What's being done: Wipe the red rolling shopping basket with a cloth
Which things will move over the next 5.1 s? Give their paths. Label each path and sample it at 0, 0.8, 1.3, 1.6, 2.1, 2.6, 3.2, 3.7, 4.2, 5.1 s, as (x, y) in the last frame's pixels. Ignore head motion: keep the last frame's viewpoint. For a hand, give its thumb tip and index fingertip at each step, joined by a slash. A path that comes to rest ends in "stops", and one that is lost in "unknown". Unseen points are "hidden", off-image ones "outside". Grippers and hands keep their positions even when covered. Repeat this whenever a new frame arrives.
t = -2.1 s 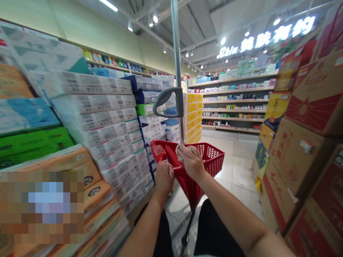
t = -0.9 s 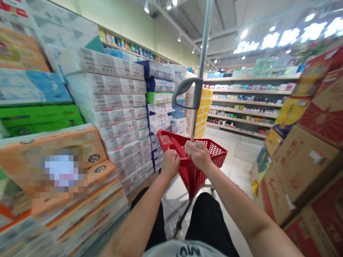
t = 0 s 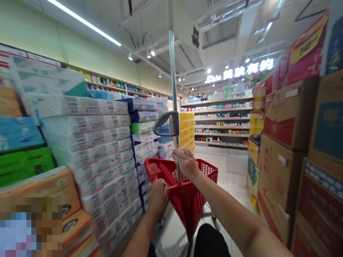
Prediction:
red rolling shopping basket: (185, 186) (185, 185) (185, 184) (185, 184) (186, 183) (187, 182) (190, 179) (190, 179) (190, 180) (187, 182)
whitish cleaning cloth: (176, 155) (178, 174) (179, 183) (179, 182) (180, 187) (183, 188) (185, 181) (184, 177) (185, 179) (175, 185)
right hand: (176, 155)/(170, 152) (180, 176)/(173, 174) (181, 185)/(174, 183) (183, 187)/(174, 183) (184, 194)/(176, 188) (186, 191)/(179, 184) (187, 186)/(183, 178) (186, 184)/(182, 176) (186, 185)/(181, 178) (180, 197)/(175, 188)

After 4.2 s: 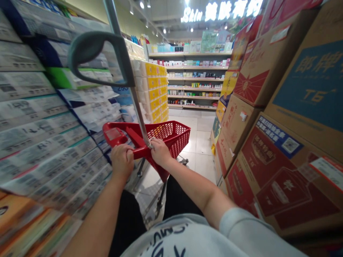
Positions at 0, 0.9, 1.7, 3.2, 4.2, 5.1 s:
whitish cleaning cloth: (152, 144) (140, 151) (135, 150) (132, 156) (135, 164) (129, 170)
left hand: (130, 151)/(133, 152) (128, 150)/(132, 153) (126, 152)/(131, 154) (118, 149)/(124, 152) (117, 153)/(121, 144) unknown
right hand: (153, 150)/(147, 144) (147, 161)/(140, 154) (142, 159)/(132, 155) (140, 165)/(131, 164) (135, 174)/(131, 173) (135, 177)/(129, 174)

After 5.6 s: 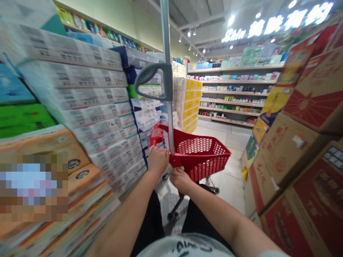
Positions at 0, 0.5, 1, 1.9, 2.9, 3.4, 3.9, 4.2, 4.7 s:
whitish cleaning cloth: (171, 171) (170, 178) (166, 173) (167, 176) (170, 183) (168, 179) (168, 158) (168, 158) (167, 146)
right hand: (170, 181)/(170, 181) (170, 184)/(171, 184) (166, 182)/(165, 181) (169, 185)/(163, 184) (172, 190)/(168, 189) (170, 187)/(166, 185) (174, 164)/(167, 163) (173, 161)/(166, 160) (172, 155)/(165, 151)

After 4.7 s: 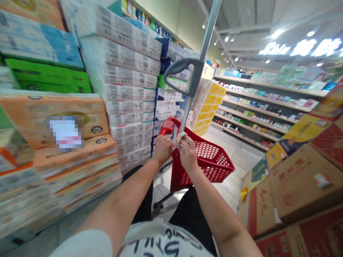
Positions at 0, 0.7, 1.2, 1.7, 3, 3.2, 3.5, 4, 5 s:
whitish cleaning cloth: (181, 139) (183, 133) (187, 128) (184, 130) (179, 143) (179, 138) (179, 129) (190, 119) (180, 119)
left hand: (174, 144)/(172, 148) (173, 144)/(171, 148) (173, 144)/(171, 148) (172, 144)/(170, 148) (174, 138)/(173, 140) (174, 138)/(173, 139) (174, 141)/(174, 140) (176, 142)/(176, 142) (177, 142)/(179, 136)
right hand: (183, 149)/(177, 143) (184, 141)/(181, 132) (184, 133)/(184, 128) (181, 136)/(178, 134) (181, 149)/(179, 137) unknown

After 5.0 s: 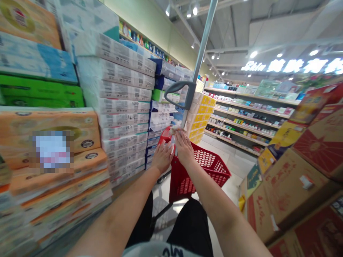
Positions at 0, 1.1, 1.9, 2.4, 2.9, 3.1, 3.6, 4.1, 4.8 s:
whitish cleaning cloth: (175, 131) (178, 130) (178, 139) (180, 132) (182, 124) (180, 137) (179, 141) (176, 147) (178, 149)
left hand: (173, 154)/(174, 147) (172, 155)/(173, 146) (174, 155)/(174, 151) (174, 155)/(174, 155) (174, 156)/(174, 155) (174, 156)/(174, 156) (174, 156)/(173, 156) (174, 155)/(175, 152) (174, 155)/(174, 152)
right hand: (178, 146)/(173, 136) (181, 142)/(178, 131) (182, 147)/(179, 137) (183, 144)/(180, 133) (184, 139)/(182, 128) (181, 150)/(179, 139) (180, 152)/(178, 142) (178, 159)/(175, 149) (181, 164)/(177, 155)

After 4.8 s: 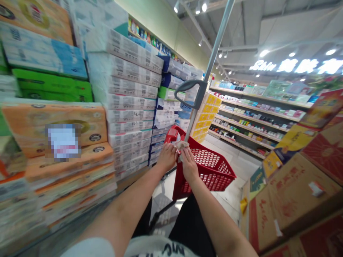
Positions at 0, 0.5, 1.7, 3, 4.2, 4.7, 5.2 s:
whitish cleaning cloth: (182, 146) (182, 155) (179, 165) (178, 155) hidden (174, 142) (176, 146)
right hand: (185, 162)/(181, 152) (184, 170)/(179, 161) (183, 177)/(177, 169) (178, 166)/(180, 153) unknown

